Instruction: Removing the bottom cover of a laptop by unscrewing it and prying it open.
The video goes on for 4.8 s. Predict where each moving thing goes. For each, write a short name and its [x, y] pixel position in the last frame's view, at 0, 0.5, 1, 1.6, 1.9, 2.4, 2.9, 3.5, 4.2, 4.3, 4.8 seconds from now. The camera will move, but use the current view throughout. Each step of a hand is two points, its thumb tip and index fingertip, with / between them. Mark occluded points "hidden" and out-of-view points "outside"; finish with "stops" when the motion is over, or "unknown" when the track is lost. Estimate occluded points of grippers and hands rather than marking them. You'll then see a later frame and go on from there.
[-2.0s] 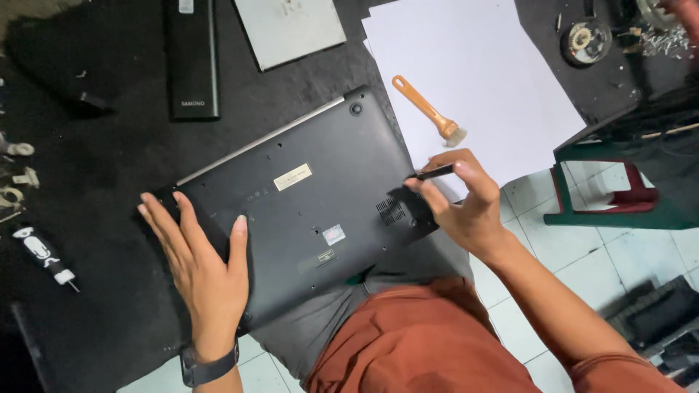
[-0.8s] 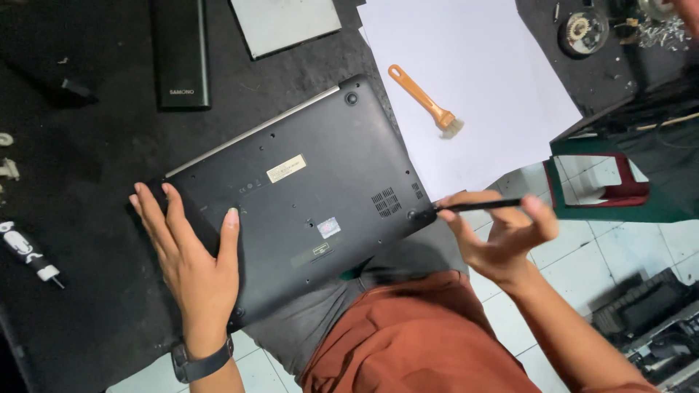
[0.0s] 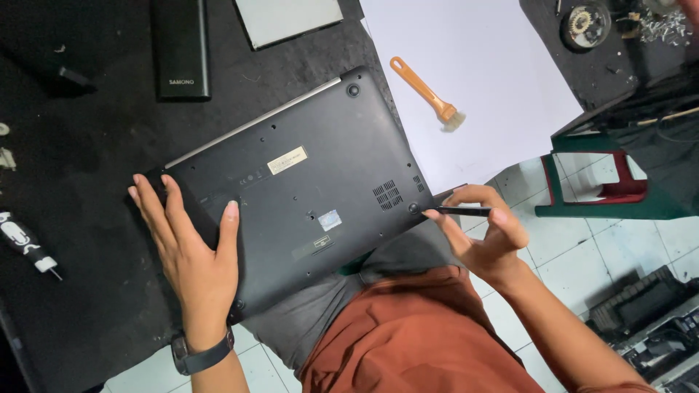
thin black screwdriver: [461, 211] [460, 211] [416, 242] [395, 243] [398, 243] [401, 239] [329, 220] [310, 226] [314, 228] [314, 228] [313, 282]
left hand: [232, 207]/[167, 176] [232, 207]/[167, 176] [231, 209]/[164, 177] [229, 208]/[162, 178] [230, 208]/[164, 178] [230, 208]/[162, 178] [211, 219]/[149, 183] [426, 305]/[411, 295] [474, 308]/[476, 309] [460, 316]/[464, 317] [182, 286]/[160, 237]
right hand: [431, 213]/[489, 217] [443, 215]/[488, 216] [398, 245]/[447, 253] [380, 241]/[406, 255] [391, 241]/[416, 252] [391, 247]/[420, 251] [330, 226]/[355, 223] [307, 228]/[311, 226] [310, 233]/[313, 235] [312, 233]/[319, 234] [316, 283]/[321, 284]

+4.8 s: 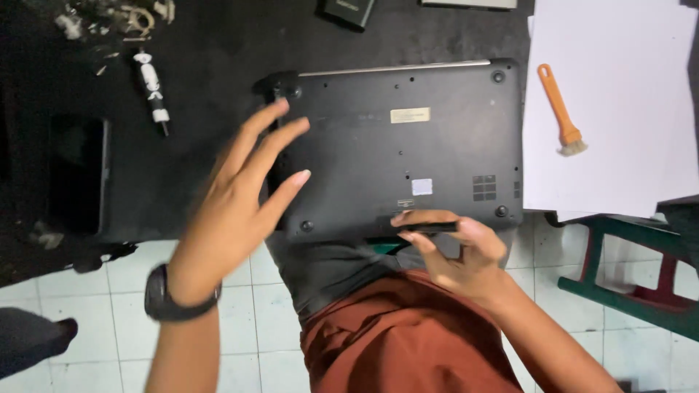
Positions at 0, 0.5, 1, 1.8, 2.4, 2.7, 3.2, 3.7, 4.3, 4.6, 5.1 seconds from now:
thin black screwdriver: [429, 227] [389, 247] [388, 250] [386, 248] [281, 242] [274, 248] [281, 252] [399, 125] [448, 36] [437, 50] [436, 52]
left hand: [306, 181]/[309, 128] [294, 213]/[289, 96] [297, 213]/[295, 96] [294, 214]/[293, 94] [296, 211]/[291, 93] [296, 209]/[292, 93] [294, 204]/[293, 94] [296, 211]/[292, 94] [293, 217]/[294, 97] stops
right hand: [413, 234]/[465, 225] [375, 239]/[403, 247] [380, 238]/[403, 258] [373, 246]/[398, 253] [290, 247]/[288, 238] [284, 252]/[267, 255] [286, 246]/[263, 266] [361, 140]/[380, 145] [424, 60]/outside [418, 68]/[454, 24] [425, 72]/[460, 26]

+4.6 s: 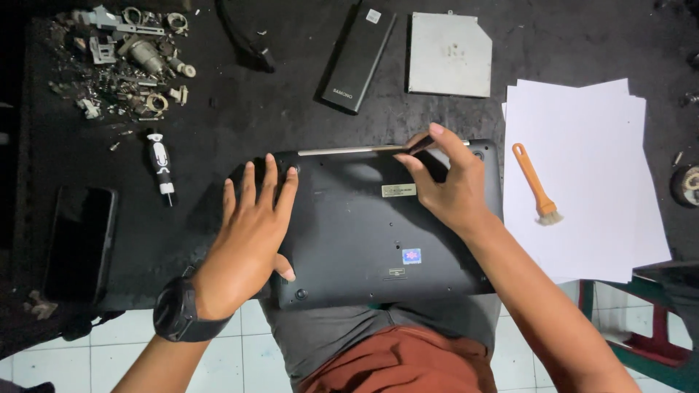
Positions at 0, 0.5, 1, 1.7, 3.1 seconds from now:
thin black screwdriver: [419, 145] [419, 142] [430, 134] [427, 139] [273, 136]
right hand: [404, 154]/[432, 131] [410, 154]/[439, 126] [408, 150]/[446, 114] [403, 151]/[449, 122] [272, 158]/[258, 111]

